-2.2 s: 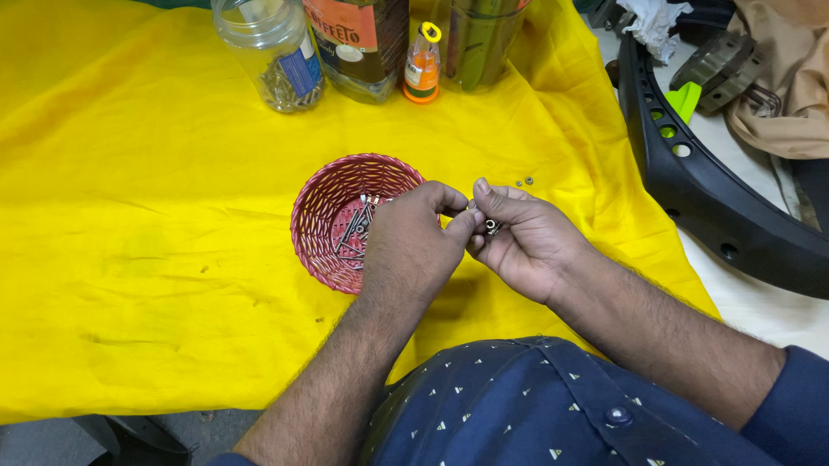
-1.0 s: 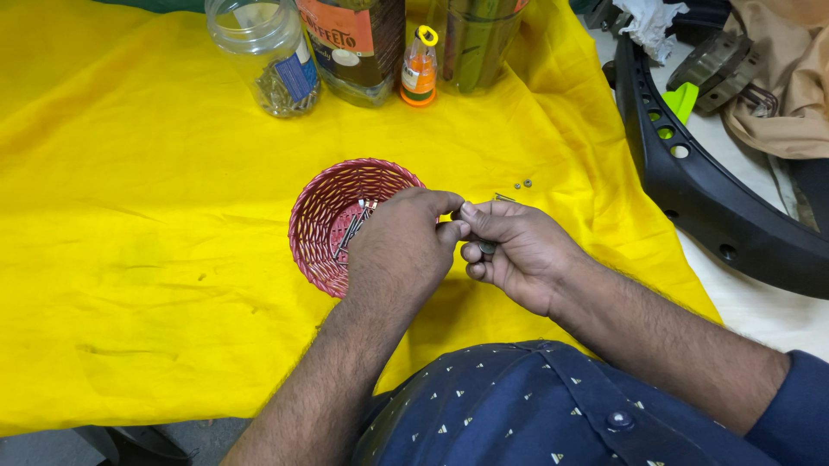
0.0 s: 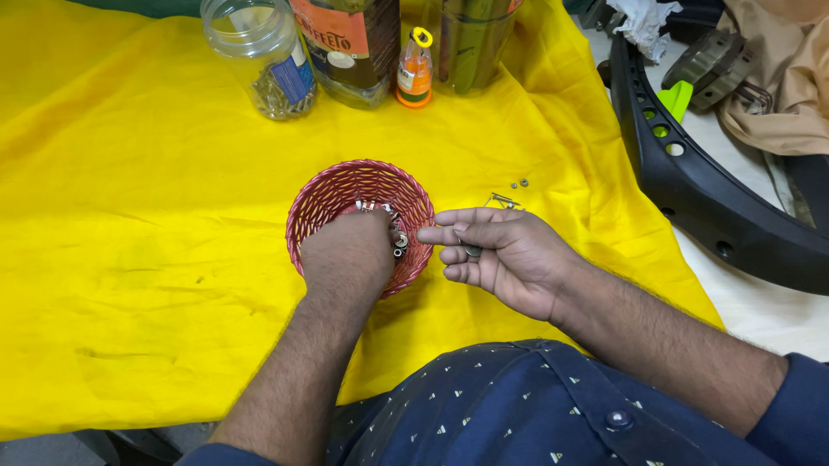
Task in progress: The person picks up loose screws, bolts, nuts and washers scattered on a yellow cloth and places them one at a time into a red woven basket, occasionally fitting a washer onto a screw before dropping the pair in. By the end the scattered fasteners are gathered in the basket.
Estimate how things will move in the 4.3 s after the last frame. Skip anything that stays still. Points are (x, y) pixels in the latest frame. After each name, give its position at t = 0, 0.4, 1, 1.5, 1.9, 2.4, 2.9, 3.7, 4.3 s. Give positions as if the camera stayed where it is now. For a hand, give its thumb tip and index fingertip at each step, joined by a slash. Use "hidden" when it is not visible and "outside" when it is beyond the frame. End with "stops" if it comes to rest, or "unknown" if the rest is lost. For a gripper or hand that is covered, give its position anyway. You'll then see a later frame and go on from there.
handful of small metal nuts, washers and screws: (471, 249) (480, 250) (486, 240) (483, 239) (483, 234) (481, 232) (490, 224) (503, 215) (503, 208)
left hand: (381, 240)/(379, 239) (381, 254)/(382, 248) (460, 221)/(444, 217) (400, 216)/(388, 221) (388, 227)/(380, 228) (481, 250)/(481, 221) (456, 253)/(447, 245) (370, 235)/(366, 204) (392, 240)/(377, 190)
right hand: (461, 222)/(438, 222) (468, 207)/(465, 223) (474, 203)/(469, 209) (481, 217)/(460, 208) (481, 202)/(455, 206) (524, 166)/(454, 195) (497, 175)/(439, 199) (507, 176)/(500, 171) (456, 288)/(454, 224)

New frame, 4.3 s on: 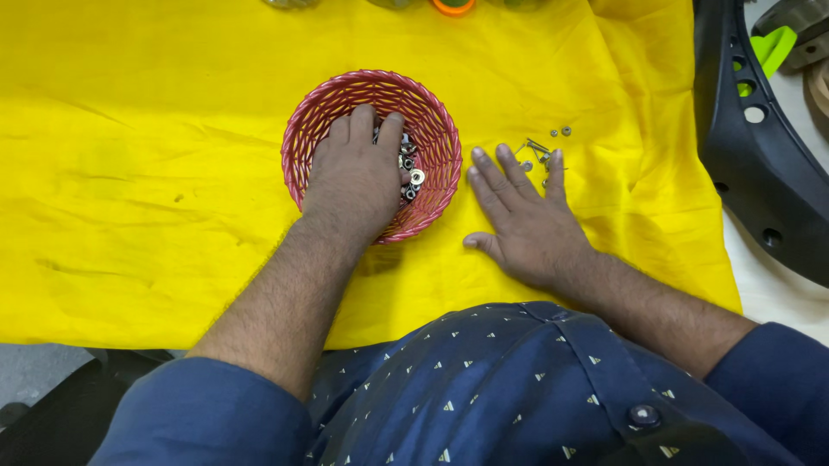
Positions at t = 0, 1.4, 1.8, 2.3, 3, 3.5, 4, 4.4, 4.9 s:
handful of small metal nuts, washers and screws: (538, 158) hidden hidden hidden hidden (554, 174) stops
left hand: (404, 177)/(394, 115) (405, 174)/(393, 112) (404, 174)/(394, 112) (403, 176)/(393, 113) (413, 166)/(392, 138) (459, 119)/(451, 108) (525, 132)/(510, 114) (506, 147)/(495, 136) (376, 165)/(377, 142)
right hand: (469, 241)/(478, 168) (538, 183)/(521, 163) (534, 182)/(530, 170) (526, 182)/(521, 170) (523, 184)/(512, 170) (547, 116)/(551, 104) (537, 132)/(535, 124) (518, 132)/(519, 119) (508, 145)/(503, 134)

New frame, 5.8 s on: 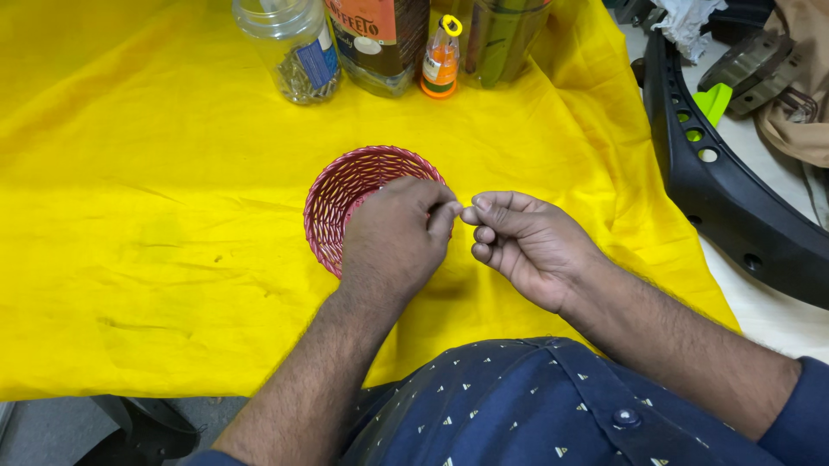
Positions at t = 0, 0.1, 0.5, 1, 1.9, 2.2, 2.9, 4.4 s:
left hand: (451, 207)/(443, 205) (423, 199)/(411, 205) (386, 232)/(382, 228) (473, 231)/(467, 207) (381, 241)/(382, 230) (423, 228)/(415, 216) (445, 220)/(441, 216) (404, 207)/(397, 209)
right hand: (489, 199)/(481, 206) (490, 195)/(481, 206) (485, 213)/(472, 212) (482, 221)/(476, 222) (484, 217)/(471, 230) (483, 207)/(474, 228) (479, 216)/(456, 231) (470, 221)/(456, 204)

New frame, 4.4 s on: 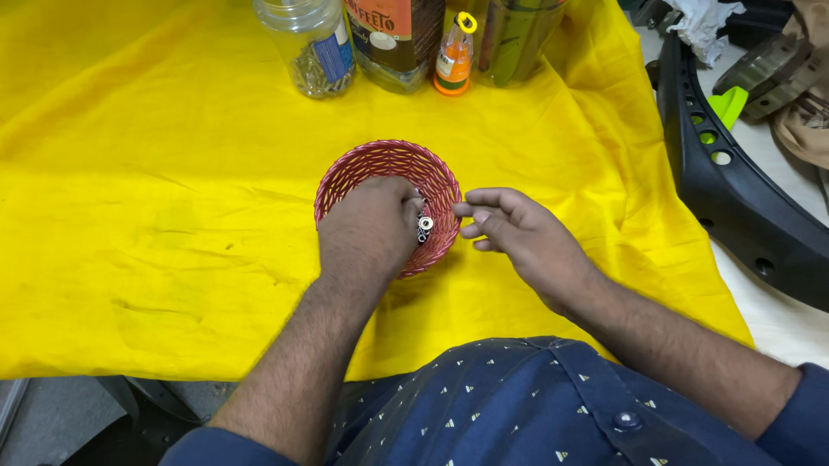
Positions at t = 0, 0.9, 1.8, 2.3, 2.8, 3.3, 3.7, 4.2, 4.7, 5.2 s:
handful of small metal nuts, washers and screws: (529, 215) (529, 215) (529, 215) (525, 213) (521, 210) (521, 207) (545, 187) (547, 205) (518, 212) (516, 221)
left hand: (415, 202)/(409, 204) (444, 233)/(415, 194) (444, 233)/(414, 196) (444, 231)/(414, 196) (444, 232)/(413, 194) (444, 230)/(413, 194) (427, 203)/(401, 185) (532, 188)/(532, 171) (505, 192)/(496, 188) (496, 186)/(482, 189)
right hand: (481, 218)/(467, 201) (469, 254)/(480, 197) (537, 218)/(510, 193) (526, 220)/(519, 208) (525, 215)/(522, 203) (524, 213)/(522, 206) (535, 202)/(531, 197) (545, 192)/(530, 180) (527, 187)/(508, 184) (509, 190)/(497, 191)

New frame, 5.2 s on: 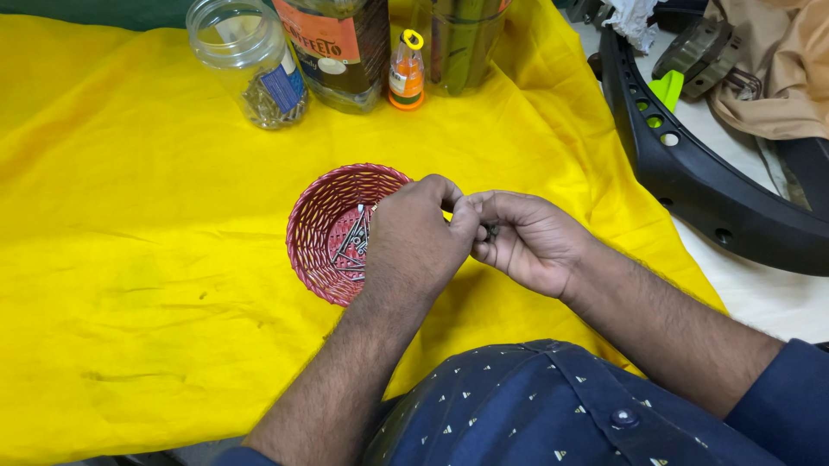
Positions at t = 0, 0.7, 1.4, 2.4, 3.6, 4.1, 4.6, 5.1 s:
handful of small metal nuts, washers and screws: (491, 232) (498, 239) hidden (470, 232) (470, 232) (463, 230) (456, 228) hidden
left hand: (466, 204)/(453, 207) (361, 237)/(349, 240) (464, 238)/(457, 223) (432, 236)/(426, 219) (368, 227)/(369, 216) (441, 222)/(437, 206) (459, 238)/(451, 220) (355, 256)/(353, 250)
right hand: (480, 203)/(468, 206) (485, 209)/(477, 211) (464, 231)/(458, 224) (471, 228)/(463, 215) (476, 224)/(458, 215) (472, 216)/(458, 216) (466, 215)/(441, 222) (482, 214)/(469, 227)

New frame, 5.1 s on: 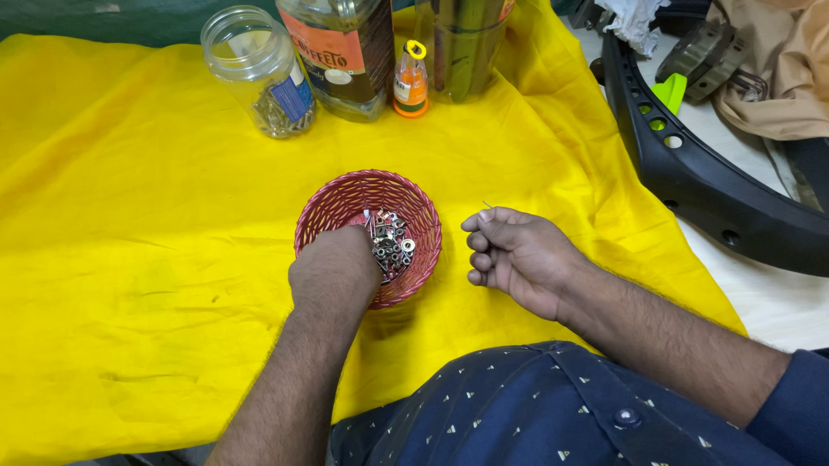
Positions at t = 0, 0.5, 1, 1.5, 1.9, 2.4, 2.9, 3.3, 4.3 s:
left hand: (361, 258)/(359, 252) (459, 252)/(453, 231) (405, 244)/(402, 236) (387, 245)/(391, 237) (397, 260)/(393, 251) stops
right hand: (485, 216)/(472, 229) (465, 227)/(441, 227) (486, 225)/(468, 212) (525, 196)/(514, 180) (510, 241)/(480, 218) (518, 229)/(507, 220) (514, 226)/(506, 207) (518, 224)/(507, 207) (522, 213)/(509, 207)

